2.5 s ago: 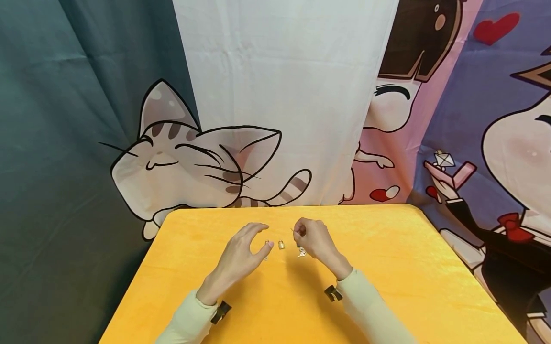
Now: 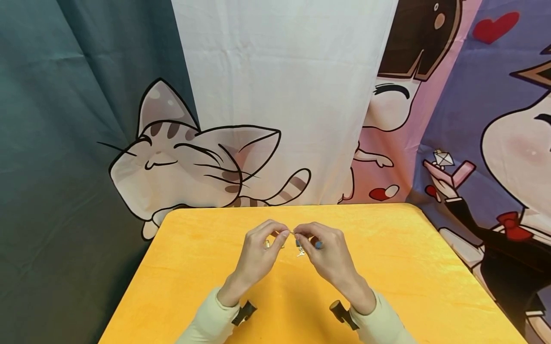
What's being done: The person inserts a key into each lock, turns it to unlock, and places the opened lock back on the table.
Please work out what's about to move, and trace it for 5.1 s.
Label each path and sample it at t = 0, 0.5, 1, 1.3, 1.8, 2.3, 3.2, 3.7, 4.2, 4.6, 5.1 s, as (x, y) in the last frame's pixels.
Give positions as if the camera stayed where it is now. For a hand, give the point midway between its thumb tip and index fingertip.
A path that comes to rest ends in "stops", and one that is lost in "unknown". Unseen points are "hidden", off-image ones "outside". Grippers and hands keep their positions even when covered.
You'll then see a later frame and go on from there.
small brass padlock: (282, 246) (282, 246) (282, 246) (282, 246) (282, 246) (282, 246) (283, 240) (283, 240) (283, 237) (286, 232) (286, 228)
small silver key: (292, 232) (292, 234) (299, 230) (303, 229) (306, 229) stops
left hand: (289, 236) (289, 237) (287, 227) (288, 226) (284, 229) (284, 235) (283, 242) (285, 246) (284, 242) (287, 235) (289, 231)
right hand: (294, 237) (294, 239) (301, 238) (305, 236) (309, 236) (310, 237) stops

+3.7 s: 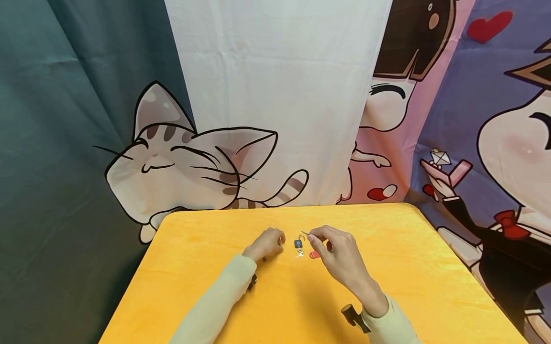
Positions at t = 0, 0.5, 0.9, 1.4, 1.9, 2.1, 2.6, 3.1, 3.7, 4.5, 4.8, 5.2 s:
small brass padlock: (281, 242) (280, 239) (283, 234) (283, 229) (283, 227) (282, 227) (280, 225) (280, 227) (280, 232) (283, 238) stops
small silver key: (306, 233) (307, 233) (308, 232) (307, 231) (306, 231) (305, 231) (304, 233) (303, 237) (298, 240) (293, 244) stops
left hand: (283, 247) (282, 244) (285, 236) (287, 232) (287, 231) (288, 231) (285, 227) (287, 231) (286, 237) (288, 244) (290, 246) (291, 248)
right hand: (308, 240) (309, 240) (310, 239) (310, 238) (309, 239) (309, 240) (308, 241) (306, 243) (301, 248) (297, 251) stops

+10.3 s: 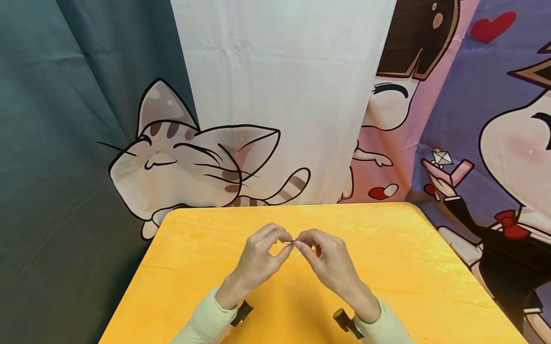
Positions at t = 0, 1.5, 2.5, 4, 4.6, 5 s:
small silver key: (294, 243) hidden (280, 240) (284, 243) stops
right hand: (296, 245) (299, 244) (309, 235) (304, 251) (300, 263) (301, 264)

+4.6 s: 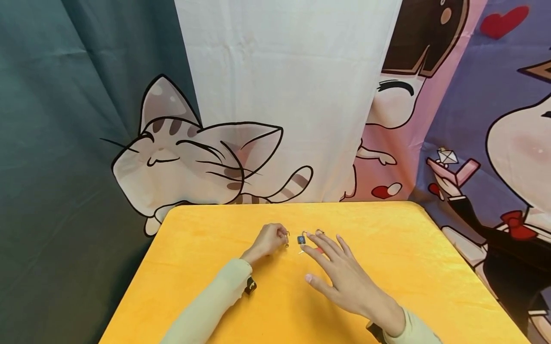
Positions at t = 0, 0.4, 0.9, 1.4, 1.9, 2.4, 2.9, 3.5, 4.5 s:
left hand: (286, 239) (286, 239) (285, 239) (286, 236) (289, 233) (281, 230) (273, 230) (267, 232) (267, 234)
right hand: (302, 262) (303, 264) (303, 264) (306, 258) (308, 252) (309, 246) (300, 237) (284, 230) (270, 238)

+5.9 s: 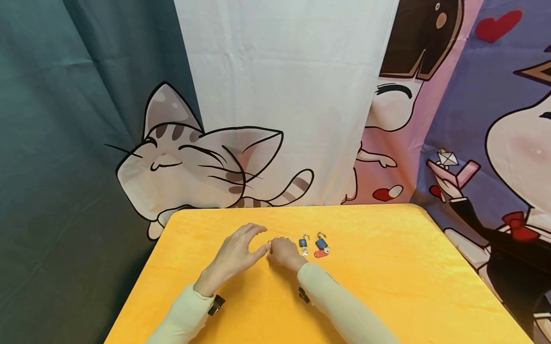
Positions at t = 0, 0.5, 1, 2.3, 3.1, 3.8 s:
right hand: (269, 260) (269, 260) (271, 257) (293, 230) (302, 224) (303, 232)

